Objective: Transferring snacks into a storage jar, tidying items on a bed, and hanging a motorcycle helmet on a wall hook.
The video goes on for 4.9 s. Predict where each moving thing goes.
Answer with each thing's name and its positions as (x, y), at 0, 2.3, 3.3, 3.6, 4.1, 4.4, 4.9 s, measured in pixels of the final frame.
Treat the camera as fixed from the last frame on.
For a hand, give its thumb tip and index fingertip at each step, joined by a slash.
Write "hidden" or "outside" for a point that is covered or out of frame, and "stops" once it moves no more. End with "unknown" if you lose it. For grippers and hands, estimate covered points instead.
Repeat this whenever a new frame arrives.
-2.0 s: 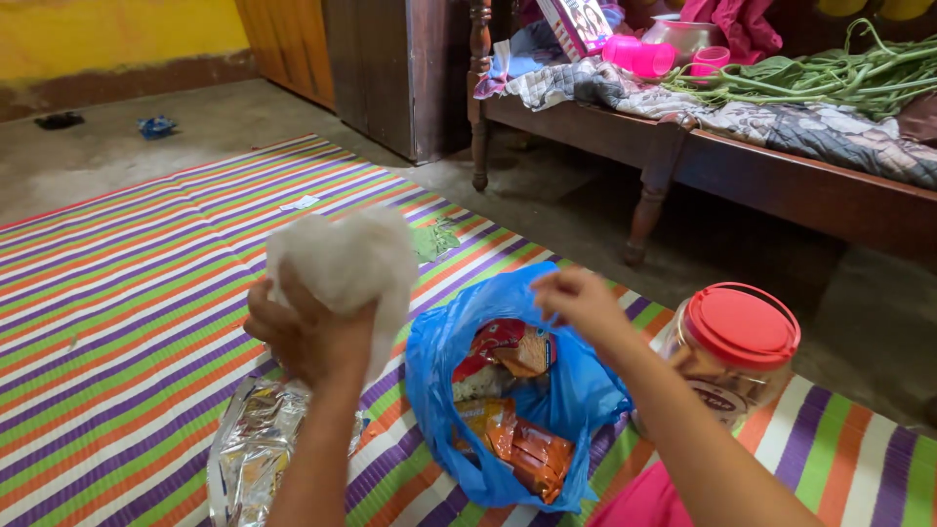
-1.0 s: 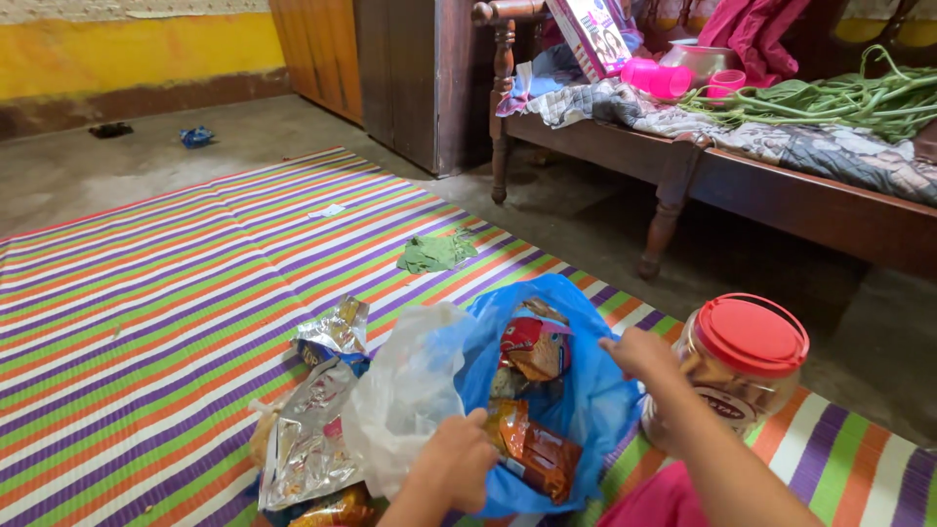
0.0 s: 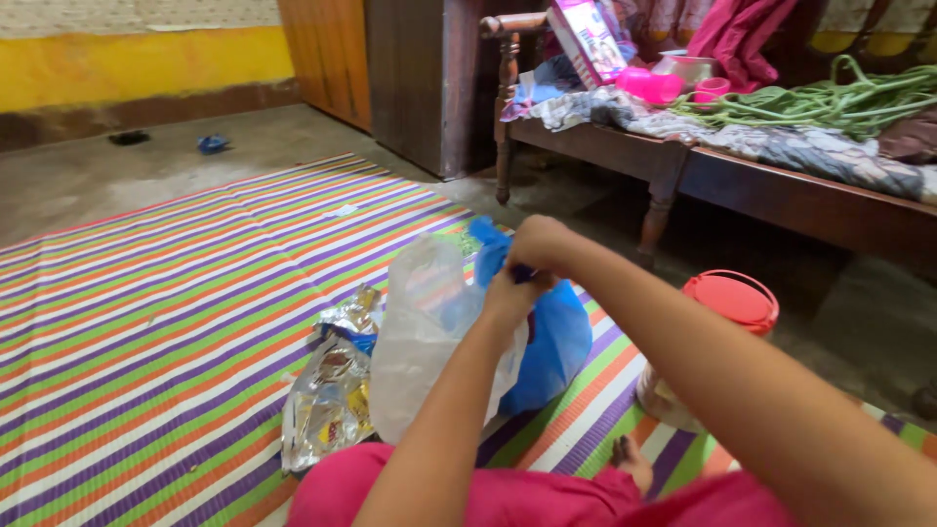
white translucent plastic bag: (429, 337) outside outside outside outside outside outside
blue plastic bag of snacks: (539, 334) outside outside outside outside outside outside
clear snack jar with red lid: (706, 348) outside outside outside outside outside outside
left hand: (552, 286)/(541, 278) outside outside outside outside outside outside
right hand: (508, 267)/(527, 265) (741, 1)/outside outside outside outside outside outside

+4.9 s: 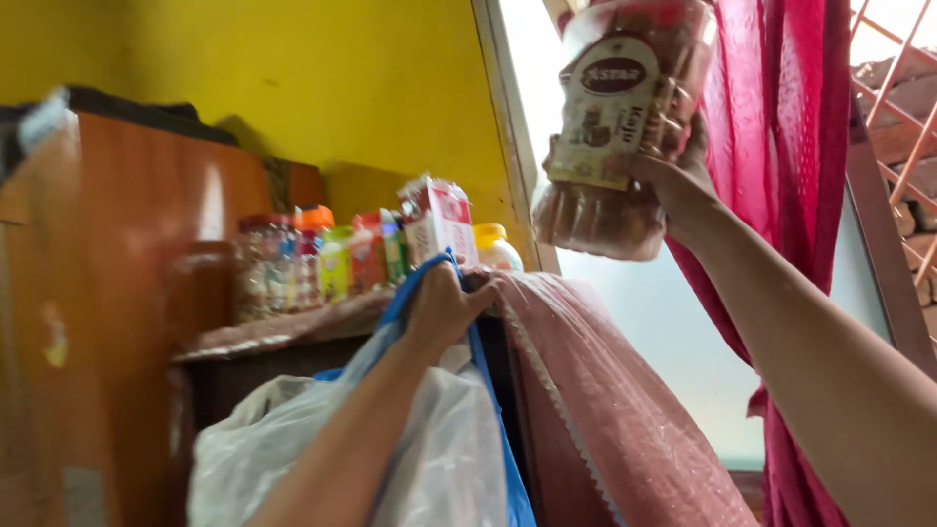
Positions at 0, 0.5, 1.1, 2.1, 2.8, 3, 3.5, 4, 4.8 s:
white translucent plastic bag: (410, 454) (311, 428) (304, 423) (301, 470) outside outside hidden hidden hidden
blue plastic bag of snacks: (505, 468) (530, 346) (535, 333) (553, 358) hidden hidden hidden hidden hidden
clear snack jar with red lid: (622, 129) (551, 185) (503, 217) (505, 222) (505, 222) (505, 222) hidden hidden hidden
left hand: (498, 286)/(458, 263) (498, 288)/(462, 280) (500, 294)/(457, 299) (510, 293)/(469, 295) (510, 386)/(535, 414) (701, 392)/(685, 479) unknown
right hand: (619, 163)/(694, 109) (545, 216)/(601, 169) (501, 243)/(540, 210) (531, 247)/(560, 211) (515, 456)/(499, 452) (654, 496)/(655, 516) unknown

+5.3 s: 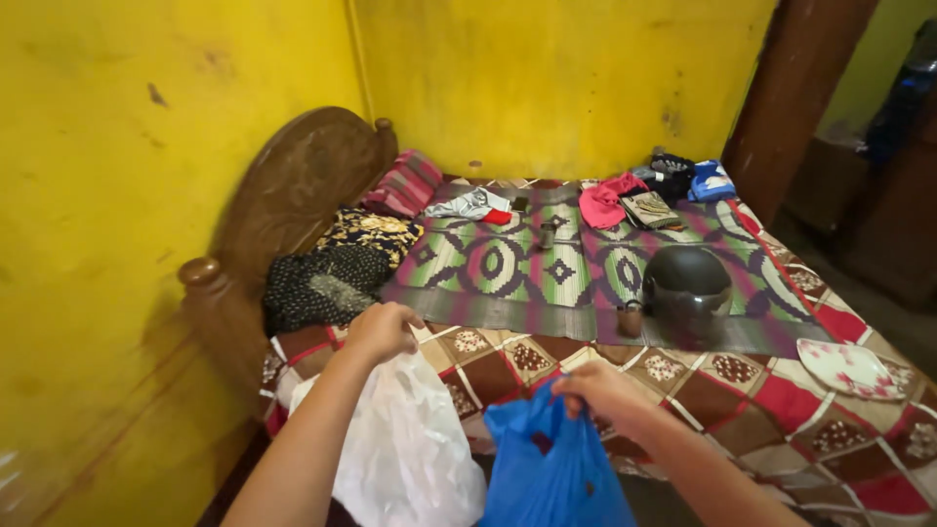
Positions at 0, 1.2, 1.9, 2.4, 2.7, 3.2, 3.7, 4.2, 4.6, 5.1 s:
white translucent plastic bag: (400, 444) (411, 175) outside outside outside outside outside stops
blue plastic bag of snacks: (553, 471) (418, 291) outside outside outside outside stops
left hand: (410, 349)/(420, 329) (341, 259)/(331, 256) outside outside outside outside outside outside (232, 434)/(235, 426) (336, 278)/(327, 266)
right hand: (558, 385)/(562, 401) (367, 251)/(357, 256) outside outside outside outside outside outside (274, 355)/(265, 344) (332, 288)/(310, 310)

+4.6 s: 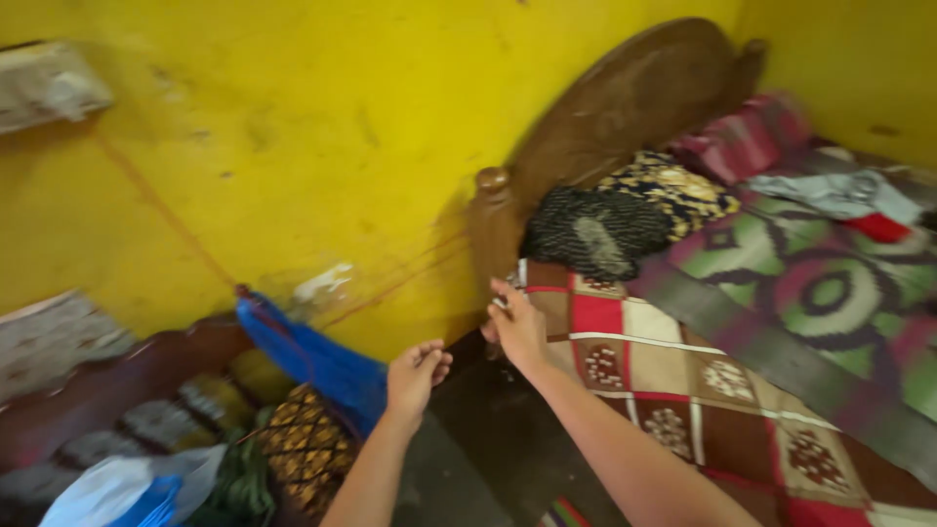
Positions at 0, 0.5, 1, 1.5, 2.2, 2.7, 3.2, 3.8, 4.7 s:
black dotted cloth: (593, 231) (593, 231) (584, 241) (570, 246) (468, 306) (241, 423) (287, 388) hidden hidden
black pillow with gold flowers: (671, 190) (671, 190) (671, 190) (671, 190) (671, 190) (671, 190) (671, 190) (671, 190) (631, 156)
left hand: (436, 351)/(442, 344) (583, 254)/(580, 233) (588, 218)/(587, 214) (557, 229)/(558, 225) (430, 275)/(434, 240) (288, 361)/(267, 334) (476, 251)/(475, 243) (585, 239)/(585, 236) (639, 155)/(641, 119)
right hand: (492, 304)/(490, 288) (575, 256)/(545, 267) (626, 249)/(647, 241) (599, 259)/(611, 251) (456, 243)/(449, 251) (419, 271)/(409, 270) (542, 250)/(537, 254) (644, 295)/(640, 296) (656, 132)/(651, 137)

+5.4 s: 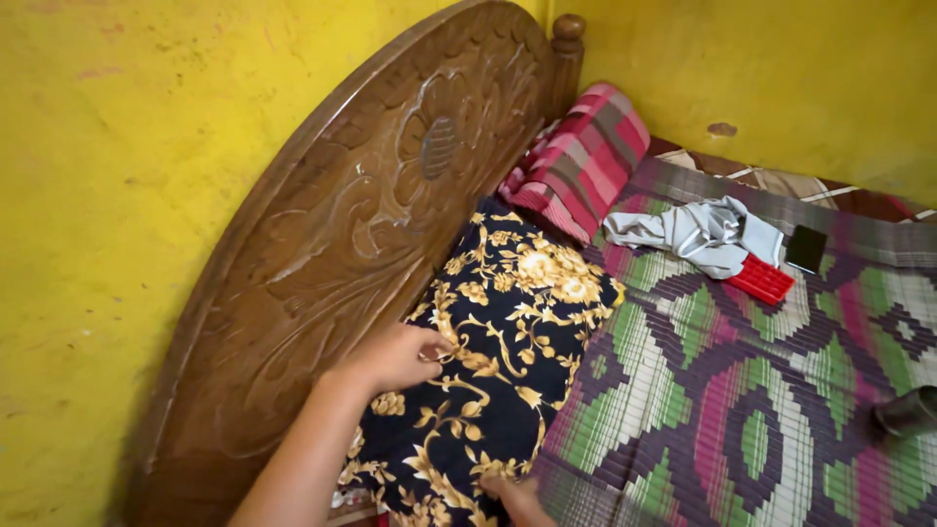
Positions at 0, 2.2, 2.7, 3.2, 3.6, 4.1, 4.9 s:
black pillow with gold flowers: (490, 359) (488, 323) stops
pink plaid blanket: (581, 161) (592, 188) (731, 356) (700, 456) (690, 473) (734, 501) outside
left hand: (435, 369)/(446, 348) (620, 181)/(608, 182) (708, 349)/(700, 341) (607, 515)/(603, 485) (589, 509)/(582, 489) outside (622, 500)/(580, 469)

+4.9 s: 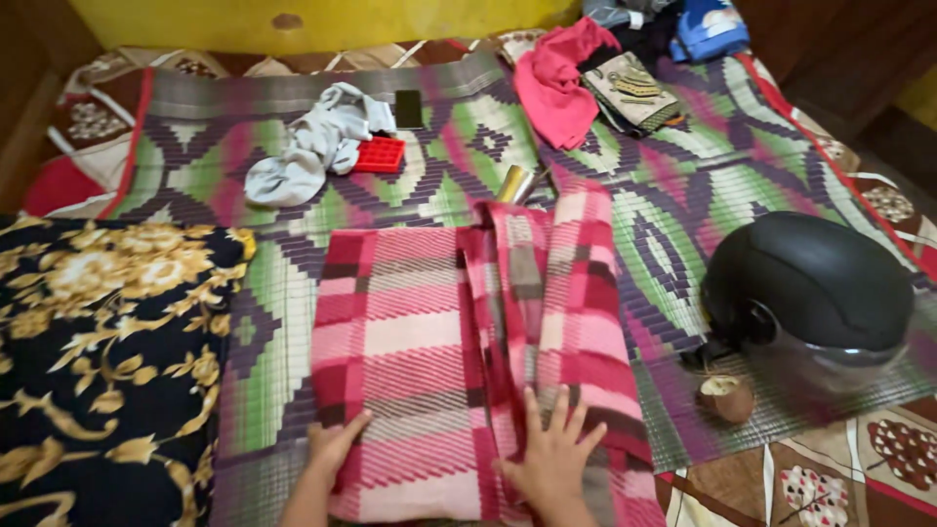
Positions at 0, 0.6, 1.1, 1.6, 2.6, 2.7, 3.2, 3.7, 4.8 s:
pink plaid blanket: (476, 366) (486, 382) (448, 402) (435, 416) (407, 407) (387, 397) (400, 397) (417, 412) (403, 407)
left hand: (368, 414)/(330, 416) (275, 418)/(258, 411) (244, 482)/(230, 493) (228, 503)/(218, 519) (506, 414)/(502, 405) (478, 362)/(473, 338) (353, 304)/(350, 297) (365, 409)/(364, 400) outside
right hand: (498, 449)/(534, 376) (714, 438)/(708, 439) (643, 462)/(666, 441) (442, 514)/(448, 485) (663, 447)/(674, 438) (627, 464)/(637, 446) (614, 491)/(616, 480) (647, 411)/(641, 410) (520, 454)/(524, 454)

